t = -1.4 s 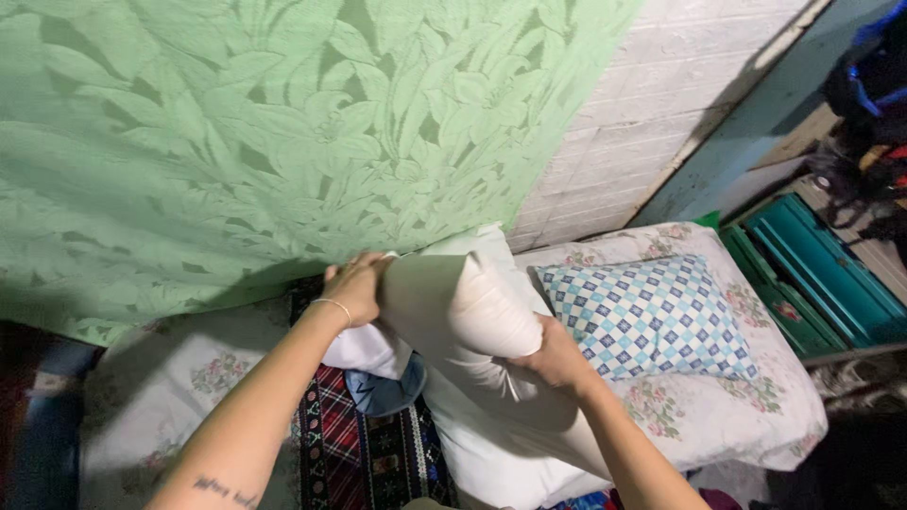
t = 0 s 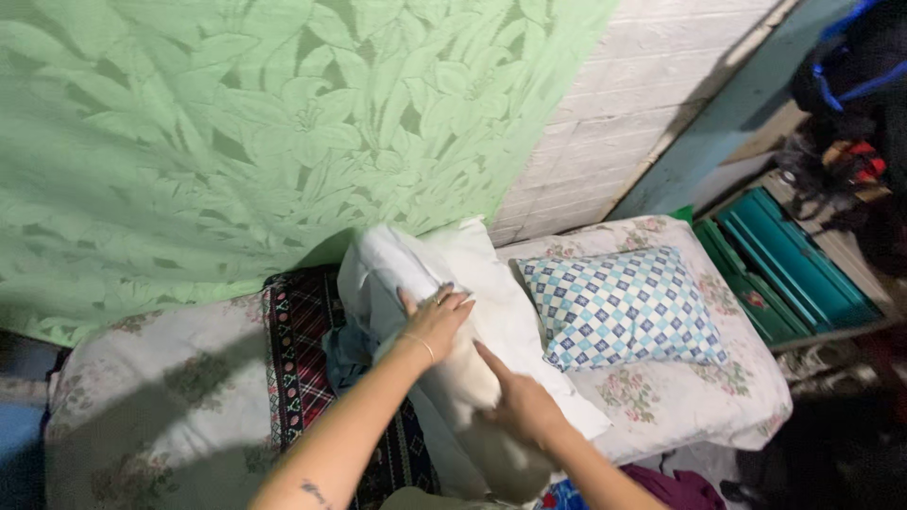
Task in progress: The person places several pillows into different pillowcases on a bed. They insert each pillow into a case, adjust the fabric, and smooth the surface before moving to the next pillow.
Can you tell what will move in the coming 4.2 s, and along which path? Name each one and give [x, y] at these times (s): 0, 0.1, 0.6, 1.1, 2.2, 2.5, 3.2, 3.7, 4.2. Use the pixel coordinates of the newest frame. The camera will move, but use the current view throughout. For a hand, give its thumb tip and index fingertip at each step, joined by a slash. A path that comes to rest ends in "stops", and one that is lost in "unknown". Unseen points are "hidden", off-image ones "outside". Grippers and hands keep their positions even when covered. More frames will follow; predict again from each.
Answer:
cream pillow: [461, 375] [467, 372] [459, 335] [453, 347] [461, 374] [456, 373] [451, 361] [524, 320] [524, 325]
white striped pillowcase: [390, 276] [390, 265] [380, 224] [454, 230] [491, 233] [463, 235] [471, 236] [478, 215] [498, 220]
left hand: [446, 328]/[473, 304] [451, 325]/[479, 303] [433, 263]/[451, 239] [360, 289]/[380, 263] [467, 237]/[479, 224] [477, 276]/[500, 269] [475, 272]/[477, 262] [512, 226]/[505, 207] [527, 195]/[532, 181]
right hand: [487, 418]/[484, 343] [477, 383]/[480, 321] [541, 264]/[521, 261] [536, 336]/[526, 320] [466, 308]/[481, 277] [477, 298]/[480, 275] [439, 389]/[487, 334] [546, 250]/[569, 237] [521, 293]/[546, 253]

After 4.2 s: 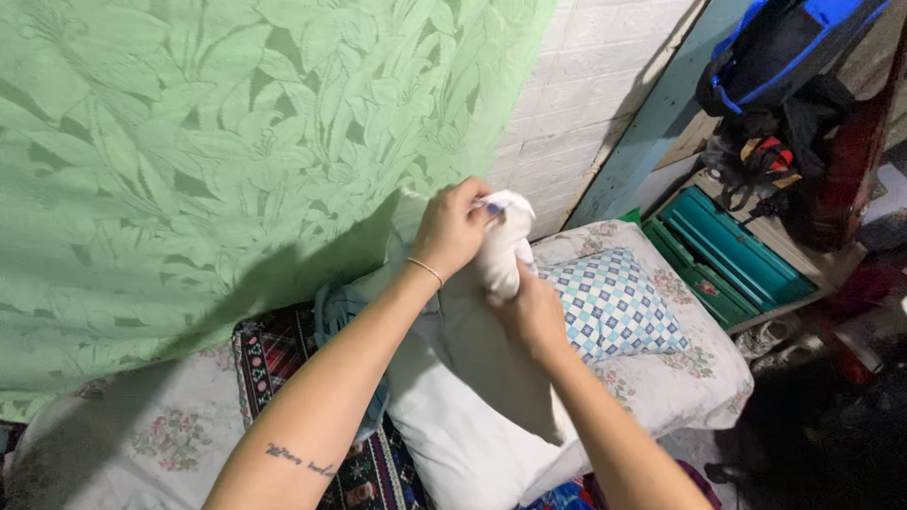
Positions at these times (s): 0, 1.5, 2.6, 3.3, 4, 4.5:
cream pillow: [496, 326] [476, 349] [473, 316] [484, 317] [481, 285] [538, 297]
white striped pillowcase: [461, 234] [446, 261] [465, 242] [474, 270] [477, 253] [495, 255]
left hand: [483, 208]/[486, 195] [473, 318]/[479, 270] [466, 255]/[442, 213] [461, 231]/[426, 222] [471, 227]/[448, 207] [446, 259]/[453, 242]
right hand: [490, 297]/[509, 259] [497, 255]/[493, 246] [505, 321]/[498, 300] [529, 363]/[535, 352] [503, 323]/[491, 302] [552, 259]/[555, 237]

